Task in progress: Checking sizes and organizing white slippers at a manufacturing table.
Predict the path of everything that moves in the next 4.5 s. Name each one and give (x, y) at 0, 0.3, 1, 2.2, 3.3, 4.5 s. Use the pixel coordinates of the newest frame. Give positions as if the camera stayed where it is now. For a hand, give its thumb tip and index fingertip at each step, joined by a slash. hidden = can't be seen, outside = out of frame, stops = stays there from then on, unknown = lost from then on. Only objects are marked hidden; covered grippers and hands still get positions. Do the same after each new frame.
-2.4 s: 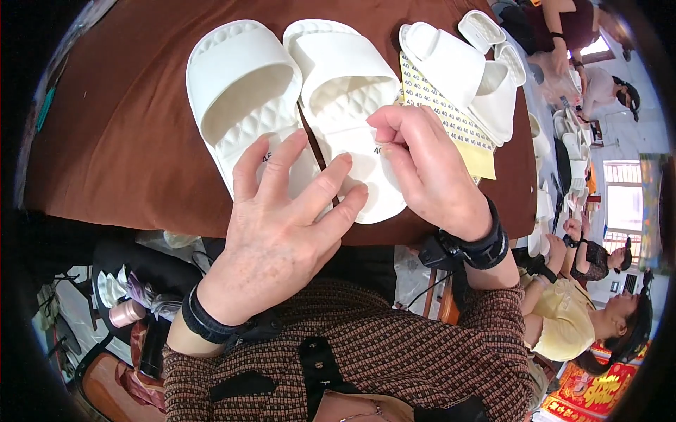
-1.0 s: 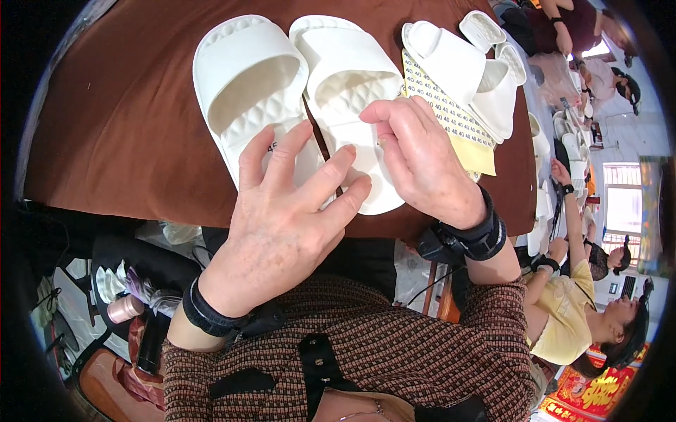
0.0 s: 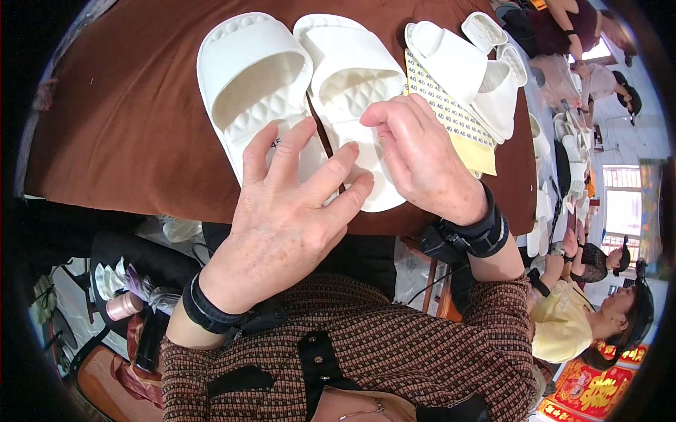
round size 40 sticker: hidden (384, 140) hidden hidden (367, 132) hidden
right hand: (386, 139)/(374, 120) (391, 136)/(385, 117) (388, 136)/(377, 123) (395, 141)/(382, 127) (375, 126)/(355, 112) (388, 162)/(373, 136)

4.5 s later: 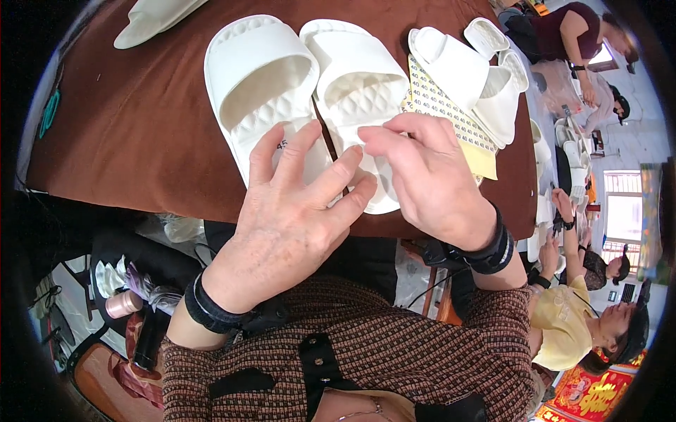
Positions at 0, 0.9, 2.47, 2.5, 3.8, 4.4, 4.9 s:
white slipper, size 40: (266, 110) (261, 107) (232, 114) (231, 114) (218, 142) (177, 108) (134, 103)
white slipper, size 40: (360, 112) (356, 112) (325, 120) (325, 119) (324, 164) (391, 135) (320, 165)
round size 40 sticker: hidden (367, 134) hidden hidden (307, 213) (362, 148) (290, 171)
left hand: (327, 214)/(363, 184) (320, 209)/(361, 184) (219, 207)/(220, 177) (213, 210)/(215, 183) (221, 228)/(229, 204) (224, 221)/(219, 189) (265, 226)/(253, 198)
right hand: (391, 165)/(376, 140) (404, 167)/(379, 146) (371, 92)/(361, 65) (362, 95)/(355, 71) (361, 169)/(357, 109) (493, 155)/(478, 147) (419, 185)/(398, 185)

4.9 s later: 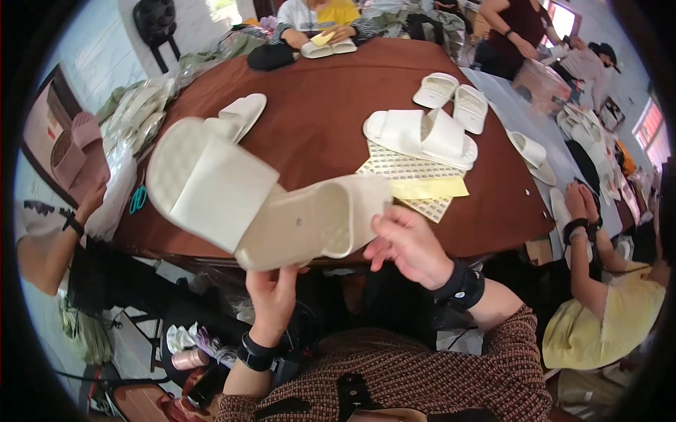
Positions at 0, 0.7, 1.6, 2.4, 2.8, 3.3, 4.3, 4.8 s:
white slipper, size 40: (217, 193) (230, 181) (245, 194) (430, 79) (488, 103) (477, 112) stops
white slipper, size 40: (320, 219) (328, 222) (332, 217) (478, 133) (505, 134) (494, 133) stops
cream slipper: (222, 128) (222, 128) (222, 128) (222, 128) (222, 128) (218, 134) (222, 142) (225, 170)
cream slipper, size 38: (244, 111) (244, 111) (244, 111) (244, 111) (244, 111) (243, 114) (246, 117) (259, 140)
left hand: (291, 256)/(284, 242) (295, 252)/(282, 232) (331, 260)/(317, 240) (301, 247)/(301, 237) (256, 219)/(255, 209) (213, 148)/(207, 138) (237, 120)/(228, 113) (248, 147)/(241, 128)
right hand: (379, 214)/(372, 220) (380, 233)/(366, 241) (365, 229)/(346, 232) (495, 149)/(487, 151) (515, 153)/(514, 146) (486, 108)/(482, 78) (379, 167)/(367, 167) (375, 161)/(365, 162)

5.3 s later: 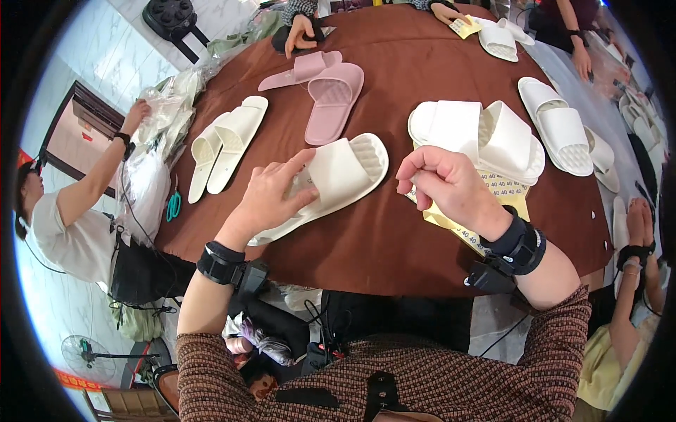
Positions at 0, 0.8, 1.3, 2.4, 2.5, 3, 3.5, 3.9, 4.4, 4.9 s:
cream slipper: (283, 213) (281, 213) (283, 214) (305, 239) (298, 260) (318, 229) (303, 235) stops
cream slipper, size 38: (336, 177) (336, 175) (336, 174) (377, 157) (388, 160) (386, 176) (374, 219) (379, 213) stops
left hand: (312, 195)/(309, 153) (312, 194)/(310, 150) (305, 194)/(308, 149) (268, 223)/(240, 188) (269, 232)/(247, 194) (299, 199)/(301, 158) (366, 275)/(367, 256) (373, 274)/(372, 258) unknown
right hand: (414, 176)/(402, 178) (414, 178)/(402, 180) (409, 184)/(396, 183) (447, 136)/(431, 86) (466, 127)/(449, 79) (387, 86)/(373, 70) (396, 207)/(383, 194) (406, 239)/(390, 219) (406, 238)/(389, 226) (407, 232)/(393, 222)

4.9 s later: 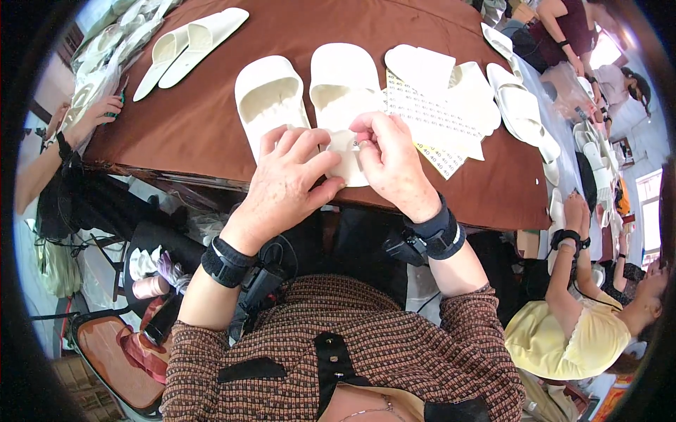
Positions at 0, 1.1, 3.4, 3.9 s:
round size 38 sticker: (356, 146) (355, 146) (355, 139) (347, 134)
left hand: (335, 182)/(333, 163) (333, 182)/(335, 160) (332, 181)/(333, 160) (333, 180)/(337, 150)
right hand: (369, 143)/(359, 128) (365, 135)/(354, 122) (361, 128)/(350, 116) (351, 128)/(341, 120)

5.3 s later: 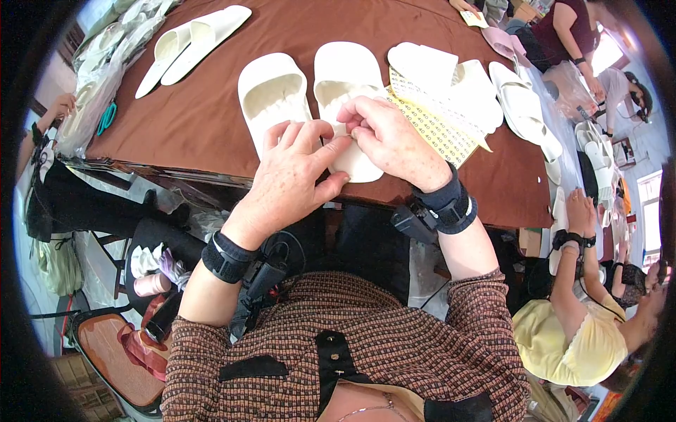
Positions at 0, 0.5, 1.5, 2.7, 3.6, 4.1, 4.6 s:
right hand: (361, 126)/(346, 116) (368, 126)/(350, 114) (371, 123)/(353, 116) (369, 129)/(353, 129) (372, 130)/(354, 129) (382, 114)/(365, 115) (414, 74)/(397, 67)

